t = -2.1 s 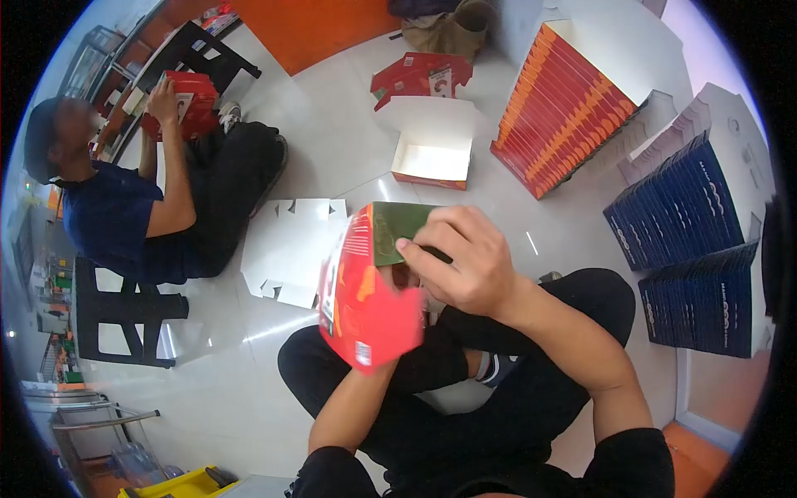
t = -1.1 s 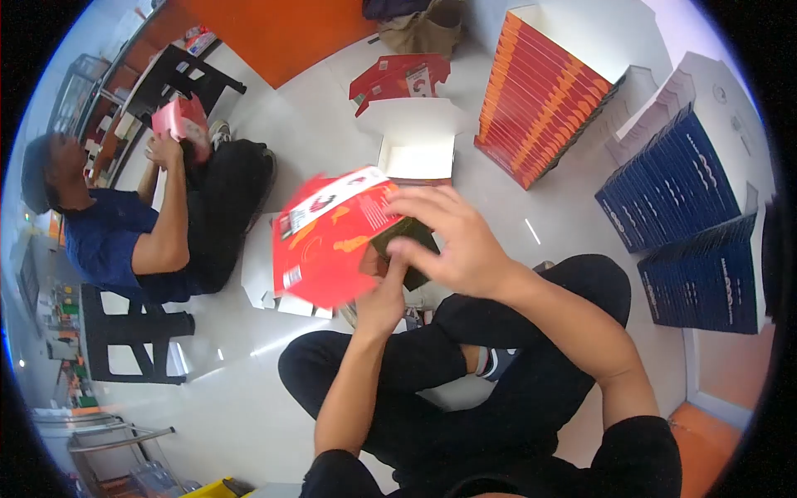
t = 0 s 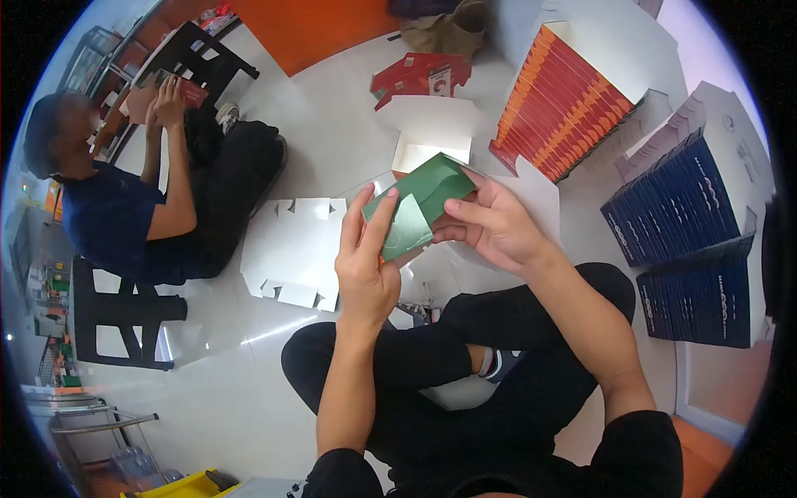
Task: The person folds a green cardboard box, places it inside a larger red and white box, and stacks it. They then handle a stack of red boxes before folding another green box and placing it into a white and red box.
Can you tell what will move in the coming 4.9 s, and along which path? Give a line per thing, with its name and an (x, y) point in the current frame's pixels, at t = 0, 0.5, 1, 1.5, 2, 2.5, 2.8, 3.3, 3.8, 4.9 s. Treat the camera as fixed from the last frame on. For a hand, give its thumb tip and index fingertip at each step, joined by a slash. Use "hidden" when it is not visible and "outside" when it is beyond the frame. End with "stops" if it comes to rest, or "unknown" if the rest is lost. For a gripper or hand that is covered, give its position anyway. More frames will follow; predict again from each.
red and green cardboard food box: (442, 209) (461, 190) (459, 205) (456, 217) (426, 216) (423, 194) (411, 191) (437, 210) (412, 204) (380, 212)
left hand: (376, 244)/(389, 188) (400, 241)/(424, 218) (401, 235)/(421, 213) (381, 214)/(369, 188) (402, 229)/(383, 187) (409, 231)/(381, 197) (401, 229)/(366, 202) (403, 228)/(380, 201) (376, 217)/(356, 196) (309, 228)/(326, 218)
right hand: (458, 191)/(430, 173) (476, 174)/(466, 150) (468, 204)/(462, 182) (434, 225)/(426, 207) (430, 227)/(423, 206) (455, 185)/(445, 186) (449, 197)/(464, 216) (433, 222)/(440, 237) (424, 240)/(443, 238) (422, 237)/(418, 197)

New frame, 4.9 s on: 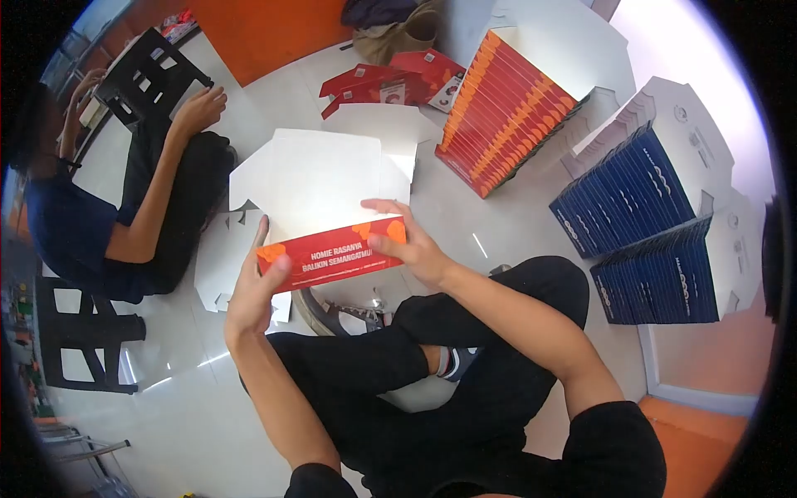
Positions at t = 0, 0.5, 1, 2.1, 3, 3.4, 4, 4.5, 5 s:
red and green cardboard food box: (326, 218) (258, 169) (368, 185) (286, 170) (567, 68) (569, 72) (566, 85) (574, 83) (584, 91)
red and green cardboard food box: (392, 139) (392, 139) (410, 238) (401, 202) stops
stack of nested red boxes: (508, 115) (508, 115) (508, 115) (517, 167) (552, 164) (552, 164) (552, 164) (559, 178) (563, 184)
left hand: (257, 235)/(275, 226) (274, 213)/(227, 207) (380, 246)/(323, 201) (311, 238)/(246, 202) (552, 101)/(507, 48) (546, 93)/(518, 76) (600, 139)/(627, 102) (590, 129)/(608, 121) (585, 146)/(604, 146)
right hand: (367, 239)/(363, 202) (405, 208)/(399, 180) (448, 215)/(439, 195) (567, 156)/(568, 137) (608, 122)/(610, 93) (612, 123)/(609, 99) (612, 167)/(608, 121) (591, 166)/(597, 142) (590, 176)/(598, 163)

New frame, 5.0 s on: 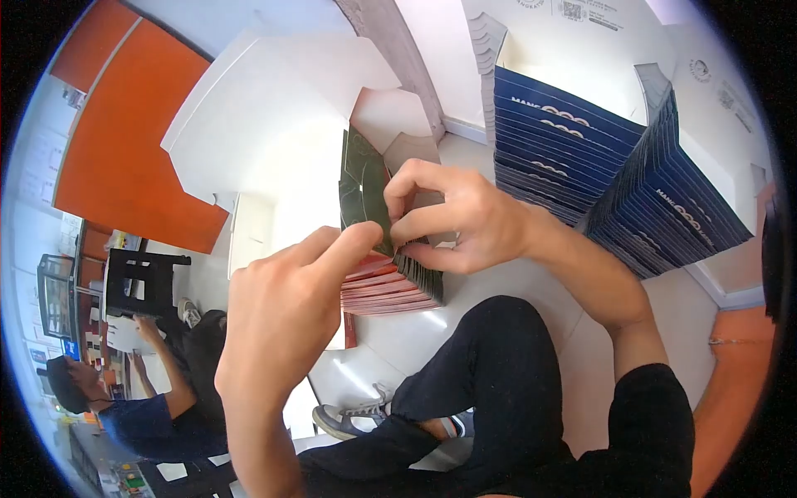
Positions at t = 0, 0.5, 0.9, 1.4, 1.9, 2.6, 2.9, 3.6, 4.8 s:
red and green cardboard food box: (305, 193) (316, 208) (266, 192) (255, 208) (246, 222) (260, 299) (271, 291) (255, 326) (237, 393)
stack of nested red boxes: (389, 284) (403, 292) (395, 307) (394, 296) (389, 306) (341, 333) (331, 339) (328, 346) (350, 368)
left hand: (343, 266)/(368, 237) (360, 290)/(377, 259) (341, 210)/(336, 180) (339, 229)/(332, 196) (345, 239)/(336, 214) (268, 225)/(267, 209) (233, 253)/(244, 253) (230, 262)/(240, 270) (259, 332)/(273, 307)
right hand: (415, 248)/(403, 237) (414, 257)/(401, 246) (402, 290)/(392, 277) (395, 248)/(393, 237) (398, 255)/(384, 240) (400, 275)/(343, 221) (396, 272)/(350, 228) (384, 307)/(355, 310) (382, 251)/(348, 221)

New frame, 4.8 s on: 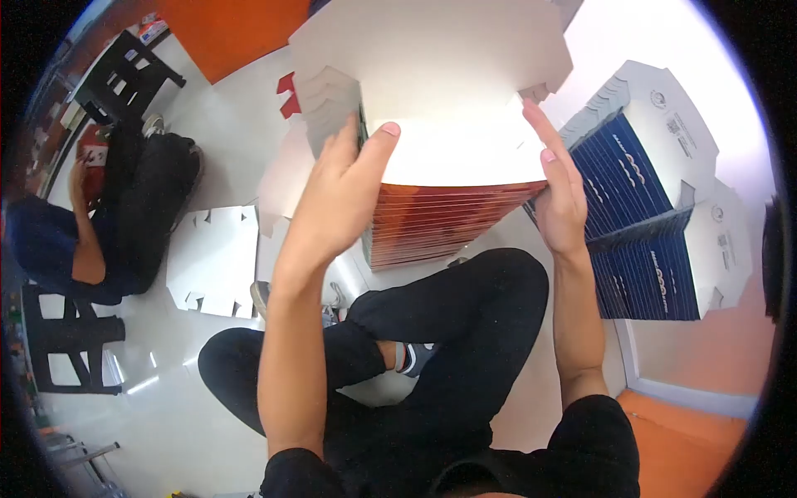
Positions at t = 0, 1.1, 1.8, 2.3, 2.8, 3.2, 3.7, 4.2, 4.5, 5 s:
red and green cardboard food box: (448, 137) (404, 119) (530, 167) hidden hidden hidden hidden hidden hidden hidden
red and green cardboard food box: (284, 184) (304, 194) outside (489, 96) (527, 108) (498, 93) (491, 106) (481, 108) (476, 111) (479, 154)
stack of nested red boxes: (442, 222) (416, 208) (449, 227) (449, 227) (472, 251) (462, 236) (463, 237) (460, 235) stops
left hand: (383, 125)/(362, 126) (331, 233)/(319, 221) (405, 140)/(389, 77) (401, 163)/(395, 141) (522, 217)/(562, 152) (516, 219)/(550, 151) (514, 218)/(534, 166) (511, 229)/(528, 172) (515, 228)/(536, 170) (515, 119)/(538, 123)
right hand: (547, 145)/(523, 110) (507, 155)/(504, 140) (542, 155)/(579, 115) (539, 161)/(566, 112) (531, 234)/(561, 168) (526, 185)/(527, 156) (519, 169)/(525, 150) (509, 176)/(518, 151) (509, 172)/(513, 148) (511, 178)/(520, 152)

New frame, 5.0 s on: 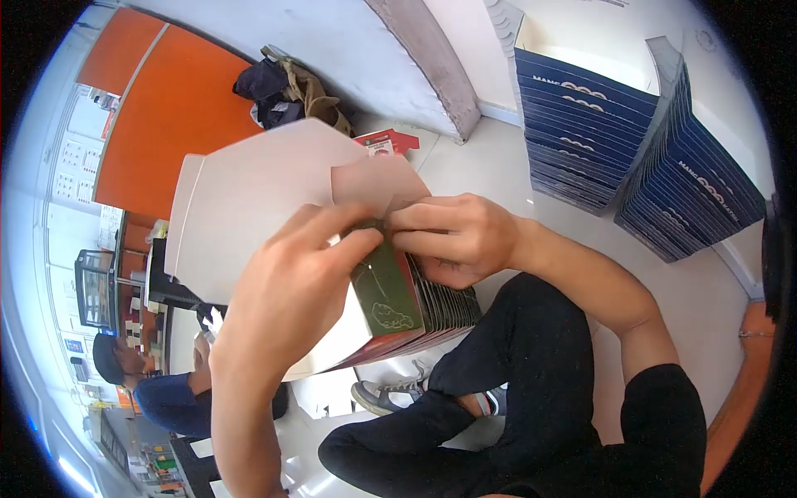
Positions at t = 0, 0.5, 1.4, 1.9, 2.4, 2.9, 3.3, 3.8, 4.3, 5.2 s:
red and green cardboard food box: (342, 299) (349, 303) (326, 267) (330, 282) (336, 269) (348, 279) (352, 283) (348, 293) (375, 263) (334, 306)
red and green cardboard food box: (289, 249) (289, 249) (289, 249) (289, 249) (289, 249) (289, 249) (289, 249) (289, 249) (289, 249) (136, 428)
stack of nested red boxes: (433, 317) (430, 316) (439, 319) (443, 313) (382, 337) (385, 346) (387, 344) (389, 351) (378, 321) (404, 336)
left hand: (336, 260)/(366, 232) (349, 254)/(378, 239) (379, 332)/(401, 321) (406, 341)/(414, 309) (273, 316)/(281, 282) (276, 331)/(283, 291) (275, 334)/(286, 295) (285, 346)/(291, 311) (256, 300)/(254, 296) (132, 396)/(123, 394)
right hand: (428, 254)/(403, 239) (428, 254)/(408, 240) (433, 324)/(422, 310) (433, 315)/(421, 293) (383, 265)/(360, 239) (406, 276)/(382, 257) (423, 305)/(401, 297) (402, 327)/(390, 290) (435, 300)/(435, 252) (334, 347)/(316, 261)

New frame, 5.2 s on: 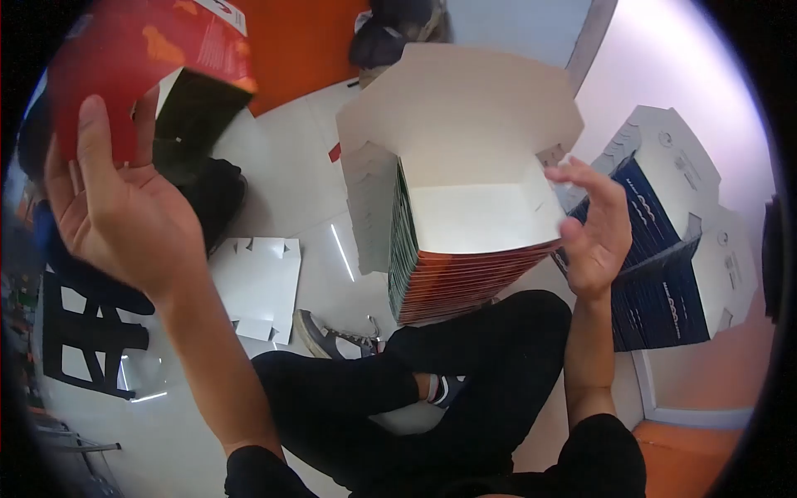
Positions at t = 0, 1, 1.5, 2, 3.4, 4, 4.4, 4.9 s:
red and green cardboard food box: (156, 75) hidden (519, 161) (480, 179) (525, 171) (525, 174) (531, 183) (526, 182)
stack of nested red boxes: (461, 280) (461, 280) (461, 280) (461, 280) (489, 285) (493, 280) stops
right hand: (564, 233)/(569, 168) (697, 212)/(752, 237) (625, 235)/(605, 120) (571, 225)/(565, 168) (552, 265)/(567, 247) (550, 262)/(565, 249) (547, 269)/(566, 254) (555, 235)/(565, 213)

